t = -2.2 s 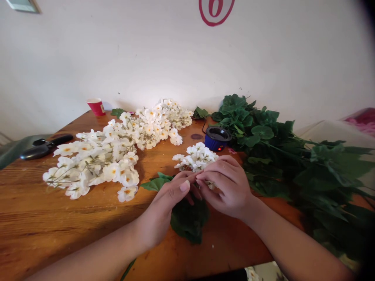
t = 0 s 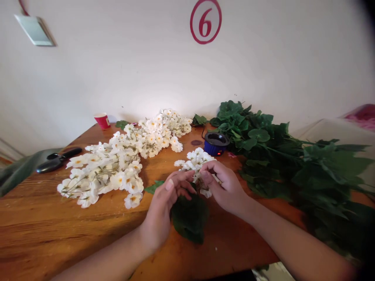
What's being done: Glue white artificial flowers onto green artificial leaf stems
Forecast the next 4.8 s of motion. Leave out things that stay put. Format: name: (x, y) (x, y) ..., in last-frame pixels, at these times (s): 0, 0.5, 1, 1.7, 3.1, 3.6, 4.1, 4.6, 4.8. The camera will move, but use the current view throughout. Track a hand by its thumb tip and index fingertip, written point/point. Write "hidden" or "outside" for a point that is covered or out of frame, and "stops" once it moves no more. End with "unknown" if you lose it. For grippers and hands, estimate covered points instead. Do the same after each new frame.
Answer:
left hand: (173, 179)/(195, 174) (152, 165)/(178, 161) (155, 164)/(178, 163) (158, 165)/(179, 167) (162, 166)/(183, 170) (164, 166)/(185, 173) (164, 167)/(179, 172) stops
right hand: (202, 173)/(201, 177) (198, 179)/(194, 173) (193, 191)/(187, 187) (197, 188)/(191, 188) (196, 194)/(194, 197) (192, 197)/(192, 201) (196, 180)/(190, 174) (198, 174)/(198, 178) (199, 175)/(200, 179)

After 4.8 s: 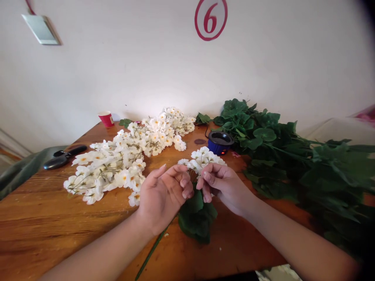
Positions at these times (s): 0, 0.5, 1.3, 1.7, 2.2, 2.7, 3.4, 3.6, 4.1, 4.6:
left hand: (168, 165)/(185, 172) (182, 177)/(194, 203) (197, 187)/(197, 187) (177, 169)/(183, 173) (165, 170)/(175, 174) (172, 171)/(180, 177) (187, 173)/(188, 185) (178, 166)/(177, 185) (216, 248)/(200, 259) outside
right hand: (203, 174)/(204, 178) (202, 184)/(199, 180) (203, 179)/(200, 177) (204, 176)/(201, 175) (204, 180)/(204, 180) (202, 183)/(202, 179) (207, 171)/(200, 164) (220, 158)/(216, 155) (226, 152)/(226, 152) (224, 154)/(223, 154)

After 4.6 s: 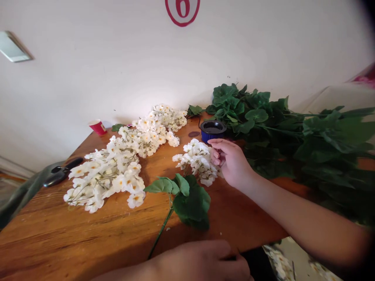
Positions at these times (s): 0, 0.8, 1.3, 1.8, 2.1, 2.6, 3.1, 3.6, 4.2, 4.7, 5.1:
small white flower sprig: hidden hidden hidden hidden hidden (138, 154) (134, 143) (197, 183) (160, 168) (158, 91) (154, 95)
left hand: outside (237, 279)/(228, 276) (145, 155)/(147, 152) (133, 162)/(140, 151) (144, 164)/(151, 155) (133, 160)/(138, 158) (135, 151)/(134, 153) (193, 201)/(198, 205) (162, 175)/(157, 140) (162, 59)/(185, 57) (159, 74)/(180, 103)
right hand: (212, 144)/(212, 144) (211, 143)/(211, 143) (206, 147)/(206, 147) (204, 151)/(203, 151) (204, 152)/(203, 152) (203, 151)/(201, 152) (204, 152)/(201, 152) (195, 199)/(183, 172) (157, 137)/(141, 156) (162, 63)/(160, 90) unknown

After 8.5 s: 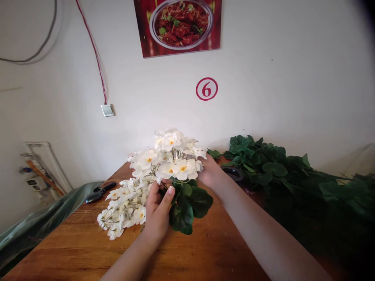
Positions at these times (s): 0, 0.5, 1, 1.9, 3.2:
green leaf stem with white flowers: (183, 183) (175, 189) (175, 187) (171, 191) (139, 120)
left hand: (172, 186)/(171, 186) (170, 182)/(171, 192) (164, 179)/(167, 181) (165, 182)/(165, 189) (147, 187)/(141, 167)
right hand: (191, 144)/(185, 147) (180, 155)/(171, 163) (185, 159)/(180, 166) (189, 159)/(180, 162) (193, 143)/(198, 153)

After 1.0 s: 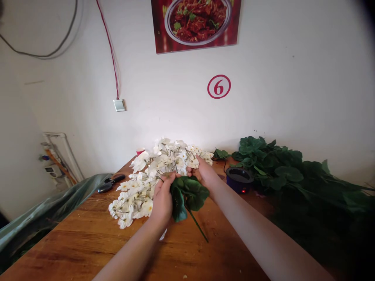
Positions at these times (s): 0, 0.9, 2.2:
green leaf stem with white flowers: (183, 183) (179, 187) (156, 113)
left hand: (175, 174)/(177, 176) (176, 177)/(176, 184) (161, 180)/(154, 160)
right hand: (195, 156)/(190, 162) (198, 157)/(190, 159) (206, 140)/(211, 150)

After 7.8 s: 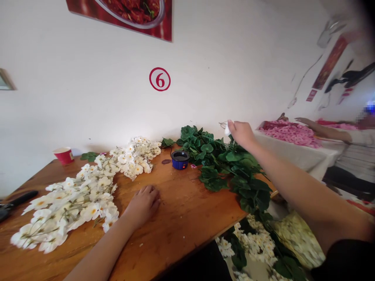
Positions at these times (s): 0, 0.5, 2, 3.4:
small white flower sprig: (227, 129) (199, 123) (173, 158) (185, 149)
green leaf stem: (236, 155) (199, 160) (164, 202) (158, 204)
left hand: (158, 199)/(158, 199) (155, 186)/(156, 196) (159, 193)/(157, 198) (155, 186)/(155, 199)
right hand: (228, 121)/(230, 132) (207, 114)/(205, 136) (172, 147)/(182, 160) (181, 144)/(188, 147)

